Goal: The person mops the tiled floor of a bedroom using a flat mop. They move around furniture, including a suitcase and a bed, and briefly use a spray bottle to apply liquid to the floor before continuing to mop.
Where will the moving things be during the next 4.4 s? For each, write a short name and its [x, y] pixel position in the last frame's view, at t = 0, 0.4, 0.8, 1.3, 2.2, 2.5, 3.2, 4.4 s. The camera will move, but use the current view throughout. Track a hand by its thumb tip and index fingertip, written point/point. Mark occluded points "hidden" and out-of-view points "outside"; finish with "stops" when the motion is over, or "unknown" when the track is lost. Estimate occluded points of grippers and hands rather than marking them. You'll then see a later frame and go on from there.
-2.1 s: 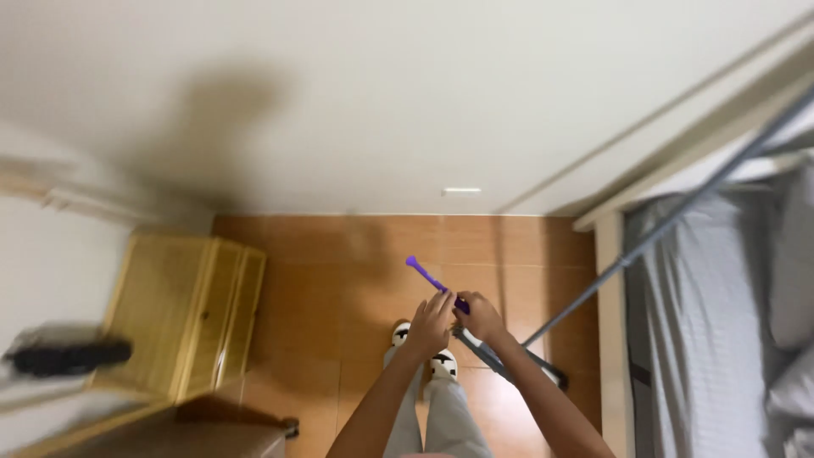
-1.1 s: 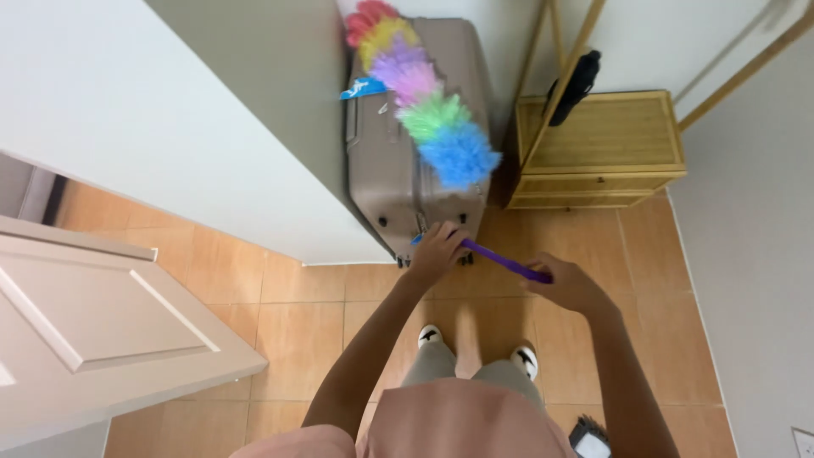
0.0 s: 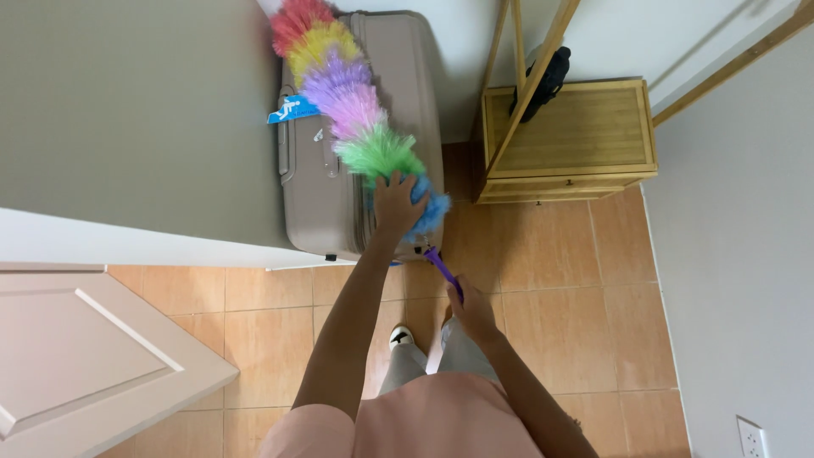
purple duster handle: [448, 275] [442, 280] [453, 297] [439, 262] [421, 221] stops
rainbow fluffy duster head: [357, 114] [350, 119] [351, 128] [345, 96] [337, 96] [337, 96] hidden hidden
left hand: [426, 194]/[414, 178] [421, 183]/[411, 188] [423, 188]/[415, 195] [404, 171]/[391, 160] [533, 353]/[541, 323] outside outside outside
right hand: [448, 285]/[453, 288] [443, 282]/[445, 283] [446, 264]/[427, 276] [430, 226]/[432, 238] [524, 352]/[507, 333] outside outside outside

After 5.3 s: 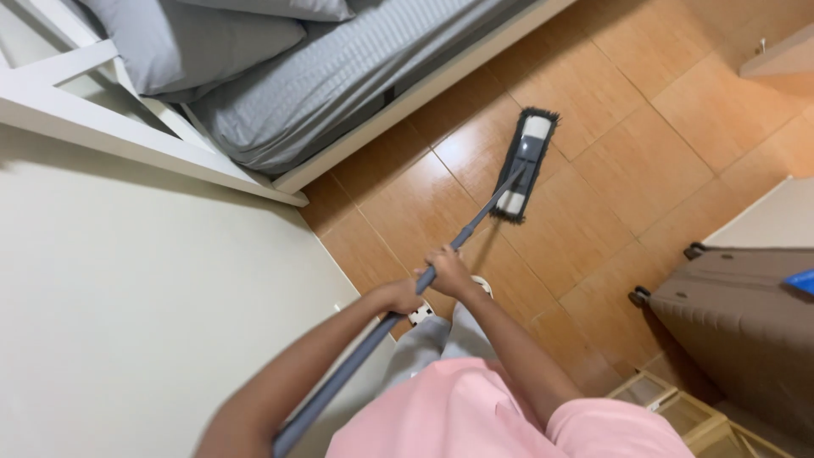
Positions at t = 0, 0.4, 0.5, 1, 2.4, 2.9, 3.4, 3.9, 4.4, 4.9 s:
gray flat mop: [463, 235] [499, 211] [529, 176] [598, 78] [659, 62] [569, 96] [691, 221] [657, 123] [711, 288] [783, 214]
left hand: [419, 302]/[413, 302] [454, 285]/[444, 294] [480, 254]/[469, 264] [492, 162]/[492, 157] [480, 23]/[490, 39] outside [613, 78]/[612, 104] outside [725, 134]/[709, 164] outside
right hand: [416, 275]/[429, 269] [446, 270]/[452, 266] [472, 242]/[477, 237] [551, 158]/[547, 148] [563, 141]/[555, 141] [493, 116]/[488, 104] [576, 249]/[571, 236] [608, 92]/[613, 67] [577, 274]/[571, 271] [680, 193]/[663, 197]

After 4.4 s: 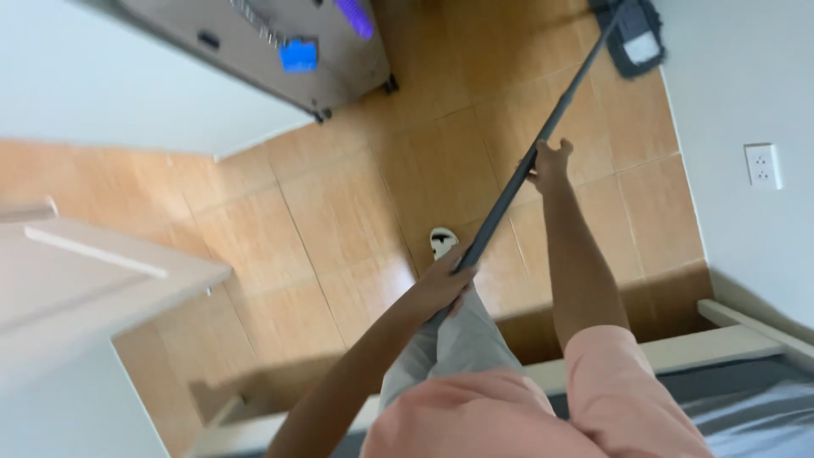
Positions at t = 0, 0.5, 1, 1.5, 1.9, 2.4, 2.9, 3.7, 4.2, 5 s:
gray flat mop: [562, 102] [457, 164] [408, 213] [532, 163] [382, 286] [586, 314] [461, 324] [480, 324] [436, 328] [406, 347]
left hand: [470, 278]/[472, 244] [277, 317]/[295, 281] [168, 331]/[201, 303] [339, 287]/[362, 253] unknown
right hand: [537, 144]/[538, 149] [411, 200]/[424, 199] [350, 233]/[370, 231] [470, 194]/[478, 196] [293, 287]/[321, 291] [522, 295]/[539, 302] [404, 288]/[420, 299] [469, 301]/[479, 306] [358, 298]/[373, 313] [336, 291]/[347, 298]

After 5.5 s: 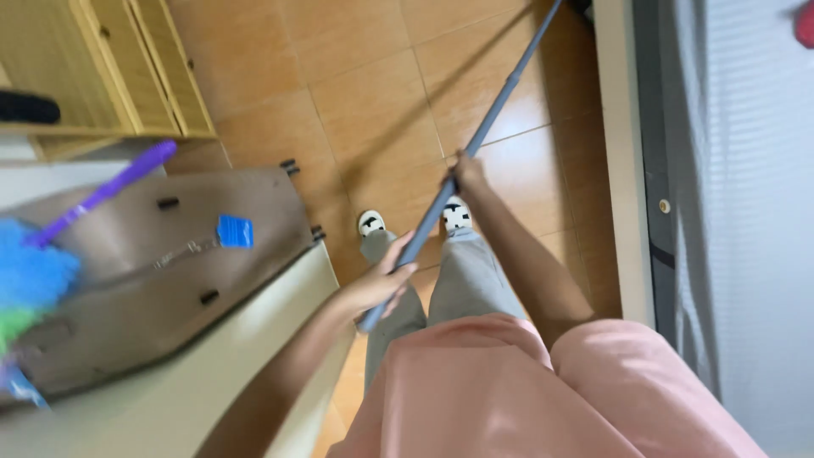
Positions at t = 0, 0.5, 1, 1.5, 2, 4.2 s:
gray flat mop: [511, 83] [436, 215] [583, 200] [462, 26] [501, 94] outside
cream paneled door: [389, 371] [389, 371] [389, 371] [389, 371] [389, 371] outside
left hand: [415, 271]/[415, 236] [146, 223]/[208, 194] [410, 149]/[435, 143] outside outside outside
right hand: [459, 147]/[454, 162] [343, 203]/[316, 220] [497, 183]/[497, 195] outside [441, 0]/[440, 59] outside

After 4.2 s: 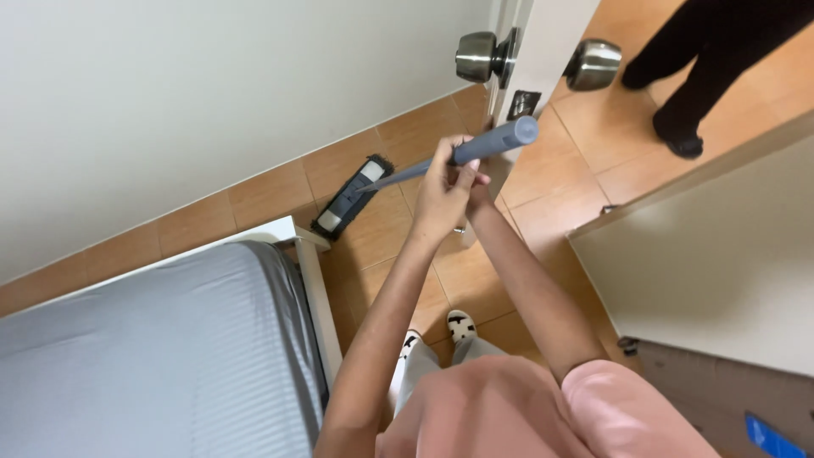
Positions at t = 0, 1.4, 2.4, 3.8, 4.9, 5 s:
gray flat mop: [417, 170] [367, 260] [423, 347] [428, 323] [368, 258] [357, 292]
cream paneled door: [519, 89] [634, 111] stops
left hand: [475, 164]/[472, 146] [401, 316]/[394, 305] outside outside [331, 441]/[338, 419] outside
right hand: [472, 151]/[460, 159] [396, 292]/[380, 274] [420, 380]/[421, 380] [427, 374]/[426, 381] [354, 309]/[368, 324] [345, 358]/[373, 365]

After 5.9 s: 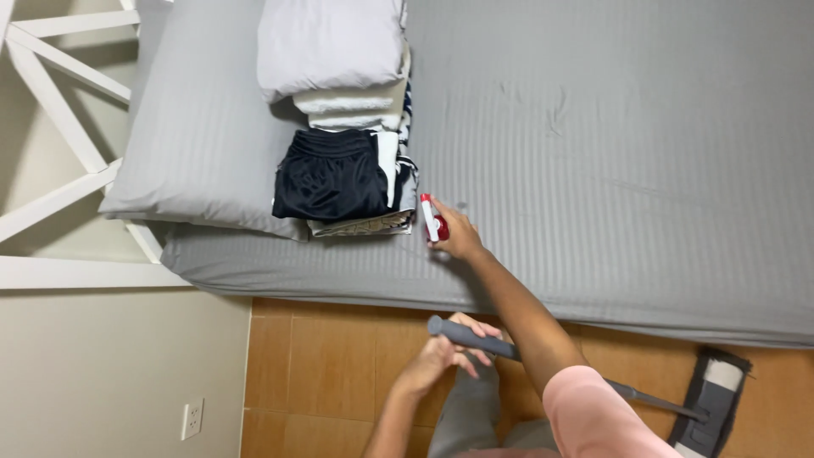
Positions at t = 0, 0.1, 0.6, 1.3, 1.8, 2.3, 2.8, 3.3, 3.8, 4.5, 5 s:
gray flat mop: [623, 391] [626, 384] [692, 399] outside outside outside outside outside outside outside outside
red spray bottle with white nozzle: [436, 225] [435, 220] [514, 243] outside outside outside outside outside outside outside outside
left hand: [441, 333]/[478, 335] [482, 341]/[486, 336] [575, 361]/[565, 357] outside outside outside outside outside outside outside outside
right hand: [430, 247]/[436, 197] [429, 237]/[434, 197] [524, 236]/[539, 202] outside outside outside outside outside outside outside outside

